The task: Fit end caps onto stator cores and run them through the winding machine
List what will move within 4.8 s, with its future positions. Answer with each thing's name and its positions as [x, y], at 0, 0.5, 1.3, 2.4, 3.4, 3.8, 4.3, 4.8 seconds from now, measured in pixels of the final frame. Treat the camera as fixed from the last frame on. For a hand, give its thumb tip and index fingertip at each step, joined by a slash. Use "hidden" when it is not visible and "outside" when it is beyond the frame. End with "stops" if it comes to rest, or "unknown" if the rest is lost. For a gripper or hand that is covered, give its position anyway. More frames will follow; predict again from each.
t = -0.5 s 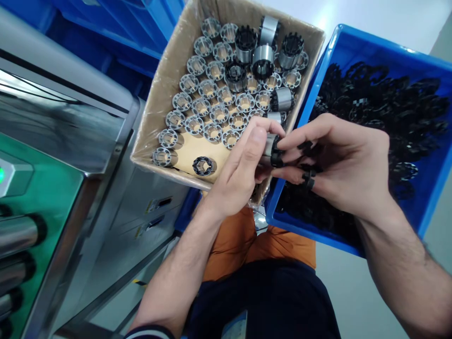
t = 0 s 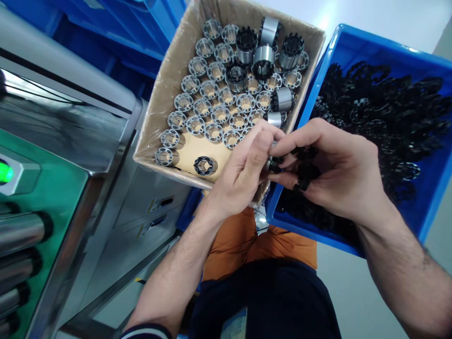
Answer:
silver stator core: [270, 156] [257, 153] [262, 153] hidden hidden hidden hidden hidden
bunch of black plastic end caps: [304, 167] [303, 164] [303, 159] [336, 165] [307, 169] [305, 172] [302, 171] [294, 148]
silver stator core: [170, 139] [170, 139] [170, 139] [164, 139] [258, 141] [257, 149] [261, 152] [245, 138]
silver stator core: [165, 158] [165, 158] [165, 158] [169, 159] [252, 173] [252, 176] [256, 179] [243, 165]
left hand: [266, 134]/[284, 152] [297, 150]/[283, 138] [268, 125]/[288, 130] [167, 147]/[168, 141] [253, 112]/[272, 130] [255, 136]/[280, 125] [264, 116]/[289, 137] [238, 89]/[261, 102]

